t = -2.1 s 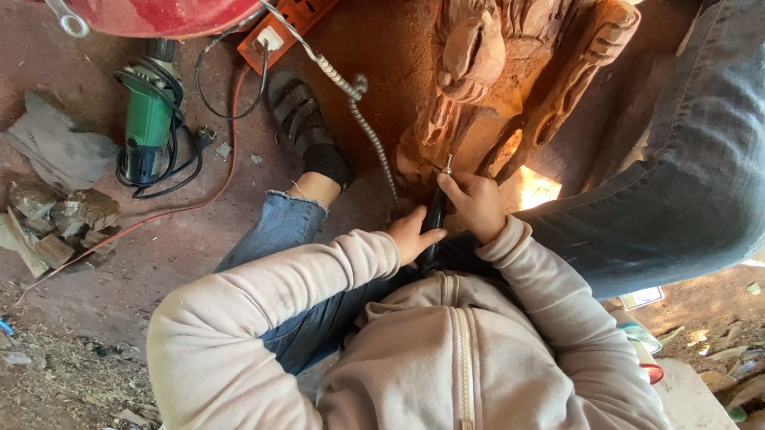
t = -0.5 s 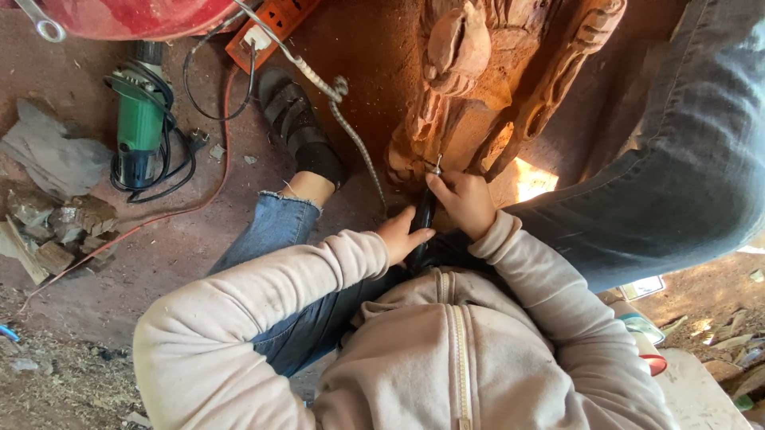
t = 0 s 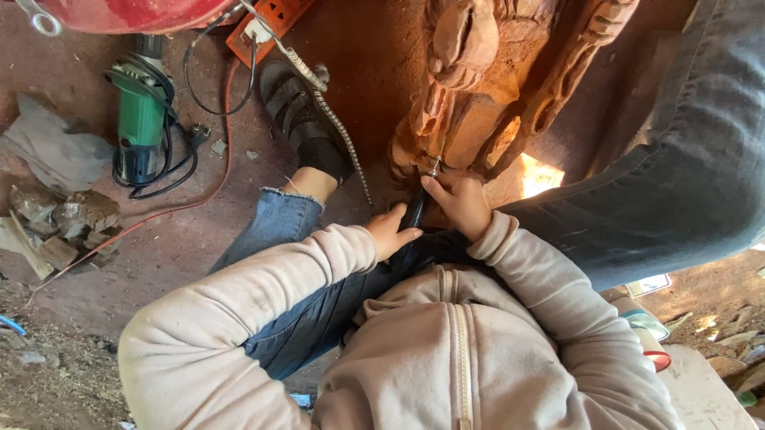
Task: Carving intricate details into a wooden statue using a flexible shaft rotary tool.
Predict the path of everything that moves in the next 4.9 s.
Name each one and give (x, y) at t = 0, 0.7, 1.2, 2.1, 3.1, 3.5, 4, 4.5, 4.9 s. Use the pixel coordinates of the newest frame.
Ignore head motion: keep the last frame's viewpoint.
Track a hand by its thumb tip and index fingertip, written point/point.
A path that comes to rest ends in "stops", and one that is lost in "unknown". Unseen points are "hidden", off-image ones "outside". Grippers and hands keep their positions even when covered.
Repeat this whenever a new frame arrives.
black rotary carving handpiece: (417, 208) (417, 208) (416, 207) (412, 208) (425, 210) (436, 207) (444, 182) (449, 174) (444, 182)
left hand: (424, 234)/(405, 207) (421, 232)/(407, 211) (420, 229)/(403, 208) (416, 232)/(400, 207) (425, 232)/(410, 206) (447, 224)/(426, 204) (447, 199)/(431, 182) (452, 191)/(436, 179) (447, 199)/(434, 190)
right hand: (414, 177)/(434, 198) (413, 175)/(447, 203) (415, 174)/(441, 200) (417, 177)/(441, 205) (438, 178)/(444, 202) (453, 170)/(448, 189) (467, 141)/(456, 158) (472, 136)/(461, 152) (465, 145)/(455, 164)

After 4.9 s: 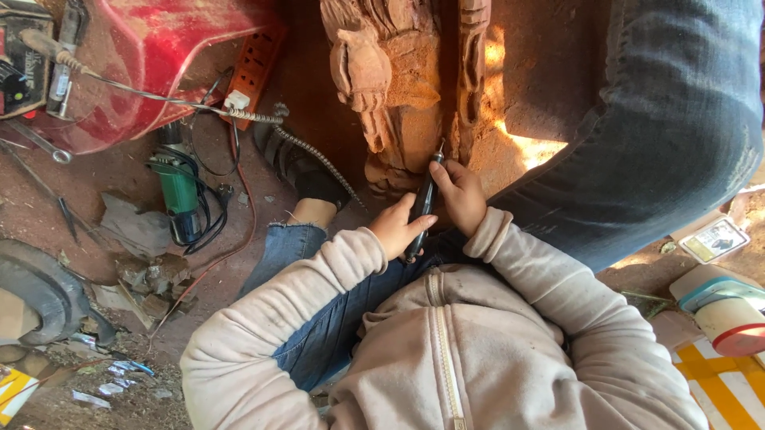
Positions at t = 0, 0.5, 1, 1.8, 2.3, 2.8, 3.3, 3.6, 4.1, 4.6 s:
black rotary carving handpiece: (426, 202) (423, 196) (426, 220) (425, 213) (429, 216) (425, 218) (424, 209) (424, 209) (425, 207) (425, 199)
left hand: (431, 218)/(422, 210) (433, 214)/(415, 193) (437, 240)/(422, 226) (429, 228)/(421, 219) (435, 232)/(424, 223) (431, 233)/(422, 223) (428, 223)/(418, 210) (429, 224)/(415, 210) (431, 224)/(420, 212) (434, 217)/(421, 204)
right hand: (434, 163)/(434, 181) (433, 164)/(432, 183) (429, 187)/(431, 203) (430, 176)/(433, 198) (430, 183)/(433, 203) (429, 185)/(432, 200) (430, 172)/(433, 194) (428, 172)/(432, 195) (429, 170)/(433, 193) (431, 162)/(434, 186)

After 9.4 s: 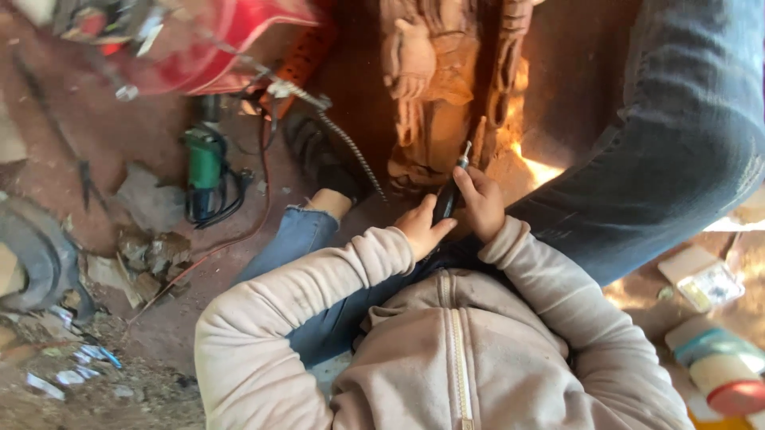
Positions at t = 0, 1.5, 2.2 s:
black rotary carving handpiece: (446, 204) (426, 262) (427, 257)
left hand: (452, 224)/(436, 205) (271, 177)/(262, 199) (259, 220)/(256, 242)
right hand: (455, 168)/(454, 189) (451, 211)/(441, 229) (443, 220)/(436, 224)

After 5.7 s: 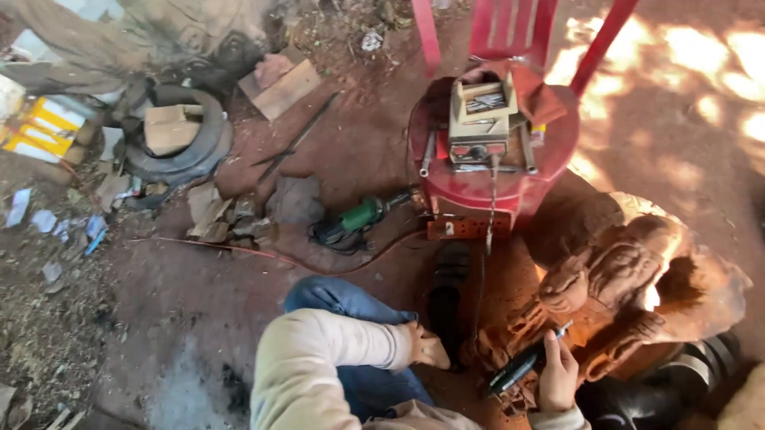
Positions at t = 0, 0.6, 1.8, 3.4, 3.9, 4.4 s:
black rotary carving handpiece: (524, 363) (513, 364) (512, 349) hidden hidden (469, 344)
left hand: (407, 366)/(435, 363) (429, 364)/(447, 341) (510, 362)/(524, 334) unknown
right hand: (550, 337)/(538, 336) (539, 343)/(524, 353) (534, 340)/(532, 347) outside (744, 422)/outside outside

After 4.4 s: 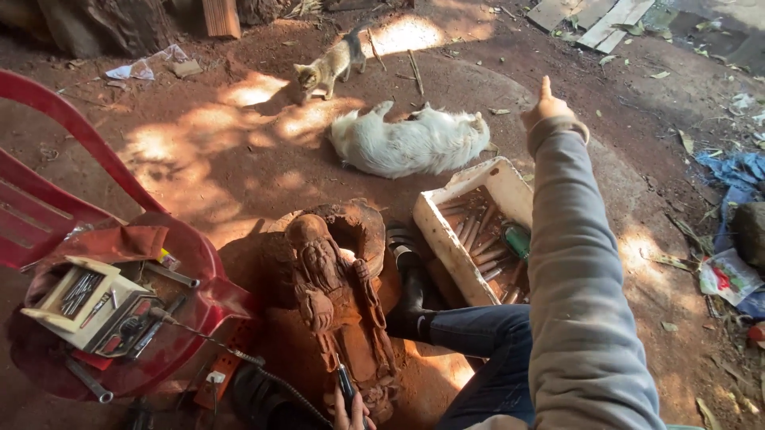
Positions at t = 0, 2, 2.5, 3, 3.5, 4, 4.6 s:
black rotary carving handpiece: (347, 391) hidden hidden (348, 389) (352, 387) (358, 384) (366, 395)
right hand: (527, 115)/(544, 78) (524, 100)/(546, 63) (520, 97)/(539, 61) (523, 100)/(535, 58) (514, 98)/(523, 57) (397, 296)/(400, 298) (367, 400)/(388, 398)

